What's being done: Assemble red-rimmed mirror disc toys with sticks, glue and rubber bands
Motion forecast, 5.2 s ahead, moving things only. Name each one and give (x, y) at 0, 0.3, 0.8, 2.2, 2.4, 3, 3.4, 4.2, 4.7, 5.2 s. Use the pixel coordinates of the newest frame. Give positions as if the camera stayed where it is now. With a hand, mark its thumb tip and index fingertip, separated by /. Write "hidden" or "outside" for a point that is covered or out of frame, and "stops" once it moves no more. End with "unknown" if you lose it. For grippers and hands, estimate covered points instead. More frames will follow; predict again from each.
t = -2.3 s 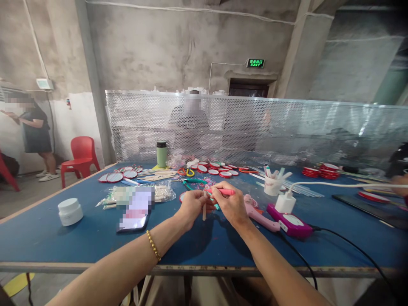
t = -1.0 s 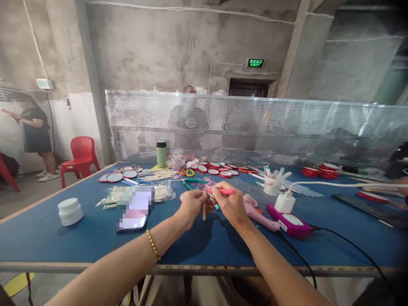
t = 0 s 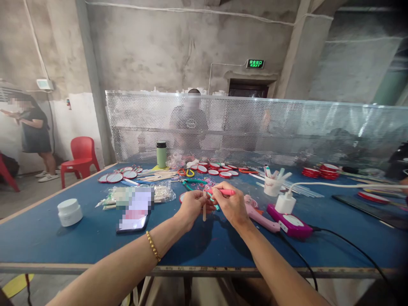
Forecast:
pink-red marker pen: (221, 192) (221, 192) (221, 191) (226, 220) (222, 225) (216, 224) stops
flat wooden craft stick: (205, 207) (205, 206) (205, 206) (195, 230) stops
left hand: (213, 195)/(211, 199) (213, 195)/(212, 200) (214, 194)/(212, 200) (200, 217)/(201, 224) (202, 219)/(206, 226) (202, 218)/(202, 232) (201, 218)/(201, 233) (200, 217)/(201, 233) (201, 217)/(203, 228) (202, 217)/(203, 227)
right hand: (214, 189)/(213, 194) (214, 188)/(213, 194) (214, 189)/(213, 194) (214, 212)/(210, 213) (210, 218)/(207, 218) (205, 218)/(200, 219) stops

